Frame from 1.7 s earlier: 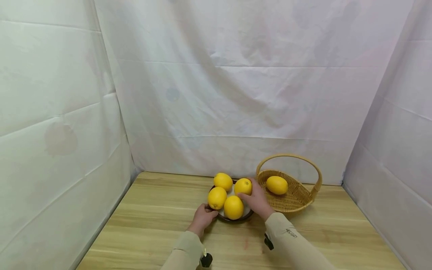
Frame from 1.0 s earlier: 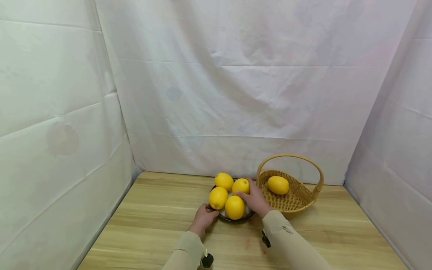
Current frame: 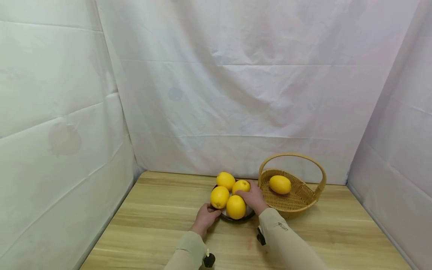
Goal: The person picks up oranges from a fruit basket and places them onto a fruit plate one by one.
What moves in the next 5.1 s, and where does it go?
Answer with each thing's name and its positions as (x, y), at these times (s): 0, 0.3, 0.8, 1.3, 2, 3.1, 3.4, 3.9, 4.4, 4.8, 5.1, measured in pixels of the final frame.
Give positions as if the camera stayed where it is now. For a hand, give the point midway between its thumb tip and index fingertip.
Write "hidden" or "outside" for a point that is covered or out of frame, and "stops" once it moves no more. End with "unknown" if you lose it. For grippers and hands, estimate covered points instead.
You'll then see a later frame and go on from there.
right hand: (241, 187) (241, 187) (241, 187) (242, 186) (247, 185) (253, 185) (256, 184) (259, 182) (264, 181) (266, 181) (269, 179)

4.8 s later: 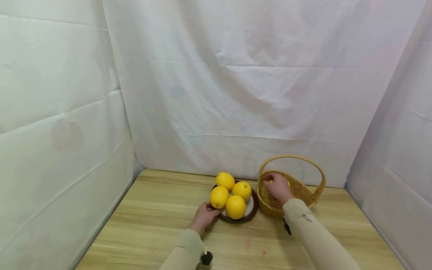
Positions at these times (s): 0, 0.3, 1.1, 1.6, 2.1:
right hand: (265, 181) (268, 180) (274, 181) stops

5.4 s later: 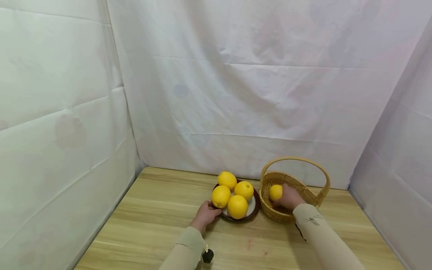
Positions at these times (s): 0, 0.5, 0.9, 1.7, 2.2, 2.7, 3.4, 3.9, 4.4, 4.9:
yellow orange: (277, 193) (276, 197) (274, 197) (275, 193) (276, 192) (275, 192) (262, 191) (255, 189) (248, 185) (240, 181)
right hand: (279, 198) (279, 200) (276, 201) (275, 195) (275, 192) (274, 192) (261, 191) (254, 189) (246, 185) (239, 181)

